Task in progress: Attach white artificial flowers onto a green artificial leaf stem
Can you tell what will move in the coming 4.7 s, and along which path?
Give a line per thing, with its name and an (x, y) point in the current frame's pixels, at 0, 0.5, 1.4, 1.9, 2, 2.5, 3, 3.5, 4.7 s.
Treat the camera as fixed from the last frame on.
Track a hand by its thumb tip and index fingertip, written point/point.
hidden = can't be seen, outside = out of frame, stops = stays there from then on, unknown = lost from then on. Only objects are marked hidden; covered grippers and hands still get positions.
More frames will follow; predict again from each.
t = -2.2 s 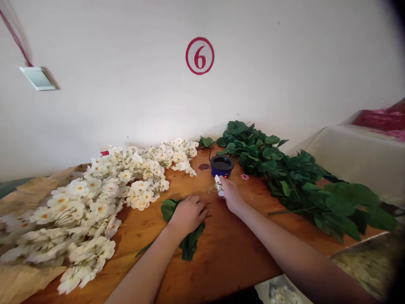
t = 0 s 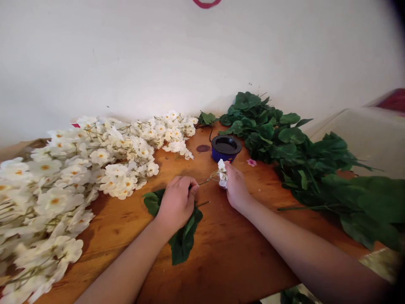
white flower sprig: (222, 174) (222, 174) (220, 174) (223, 174) (222, 174) (222, 174) (206, 175) (208, 196) (205, 207)
green leaf stem: (177, 225) (177, 224) (178, 225) (178, 225) (178, 225) (177, 226) (162, 222) (159, 226) (158, 227)
left hand: (195, 187)/(196, 190) (195, 185)/(195, 190) (195, 186)/(196, 190) (195, 185)/(195, 190) (195, 185)/(195, 190) (195, 186)/(195, 190) (181, 186)/(186, 186) (187, 195)/(188, 198) (184, 201)/(190, 205)
right hand: (225, 161)/(221, 171) (226, 161)/(222, 170) (224, 163)/(221, 173) (227, 162)/(222, 171) (226, 162)/(222, 172) (226, 163)/(224, 177) (214, 175)/(212, 158) (203, 190)/(200, 192) (198, 190)/(201, 197)

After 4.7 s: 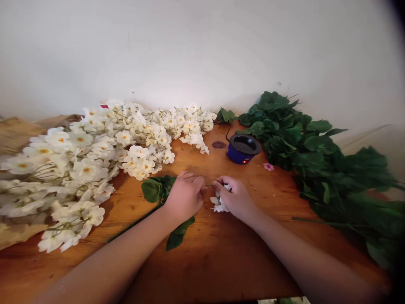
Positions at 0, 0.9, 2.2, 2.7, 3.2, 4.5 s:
white flower sprig: (219, 199) (223, 190) (236, 172) stops
green leaf stem: (170, 209) (180, 210) (194, 201) (200, 206) (198, 208) (195, 210)
left hand: (197, 190)/(202, 195) (176, 178)/(169, 165) (189, 170)/(195, 173) (193, 173)/(200, 176) (199, 177)/(205, 178) (198, 175)/(204, 180)
right hand: (213, 181)/(214, 189) (221, 175)/(220, 180) (206, 183)/(206, 196) (209, 178)/(211, 187) (208, 184)/(212, 191) (208, 188)/(213, 196)

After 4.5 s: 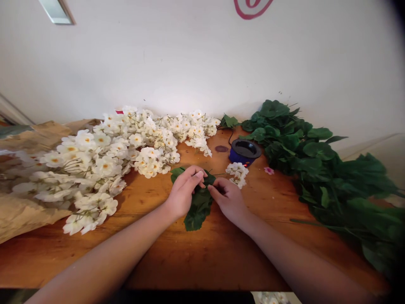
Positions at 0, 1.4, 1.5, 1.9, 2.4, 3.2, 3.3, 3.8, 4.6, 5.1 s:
left hand: (201, 173)/(206, 178) (204, 187)/(196, 179) (203, 187)/(193, 180) (203, 187)/(191, 184) (205, 188)/(189, 185) (206, 187)/(189, 184) stops

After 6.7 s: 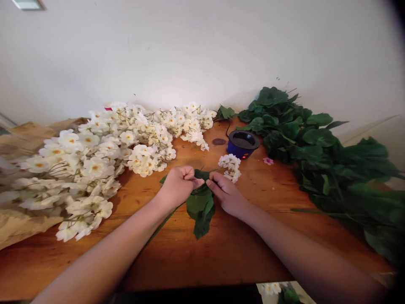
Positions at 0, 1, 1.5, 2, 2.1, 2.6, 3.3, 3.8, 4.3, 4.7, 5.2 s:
white flower sprig: (230, 166) (225, 166) (225, 166) (224, 165) (224, 165) (225, 164) (223, 165) (220, 164) (217, 164) stops

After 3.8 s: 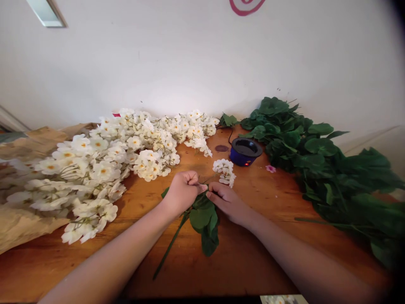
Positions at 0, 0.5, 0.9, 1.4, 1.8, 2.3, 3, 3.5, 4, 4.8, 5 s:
white flower sprig: (224, 171) (221, 171) (222, 169) (221, 168) (221, 167) (222, 156) stops
green leaf stem: (202, 215) (202, 216) (204, 212) (205, 210) (203, 210) (204, 189) stops
left hand: (207, 186)/(188, 186) (208, 187)/(188, 187) (208, 186)/(187, 186) (209, 187)/(188, 186) (208, 182)/(183, 183) (192, 186)/(175, 184) (186, 182)/(175, 173) (200, 191)/(187, 175) (187, 183)/(182, 164) (188, 187)/(183, 166) (203, 190)/(193, 175)
right hand: (206, 191)/(213, 199) (206, 191)/(214, 199) (207, 190)/(216, 197) (208, 189)/(215, 196) (212, 185)/(213, 189) (213, 208)/(222, 210) (213, 185)/(217, 190) (210, 185)/(214, 190) (214, 181)/(218, 188) (215, 186)/(217, 184) (214, 186)/(214, 186)

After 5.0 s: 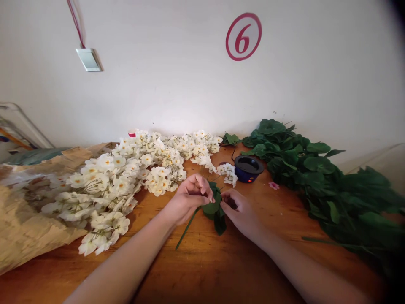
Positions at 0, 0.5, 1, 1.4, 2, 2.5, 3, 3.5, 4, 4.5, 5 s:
left hand: (211, 203)/(202, 189) (214, 204)/(207, 196) (213, 202)/(203, 195) (213, 203)/(202, 196) stops
right hand: (221, 202)/(220, 201) (216, 202)/(222, 211) (217, 203)/(219, 212) (217, 205)/(217, 212) (218, 204)/(221, 213) (217, 203)/(220, 212) (217, 202)/(219, 212) (217, 203)/(220, 212) (217, 205)/(221, 214) (217, 205)/(219, 213) (218, 206)/(216, 212)

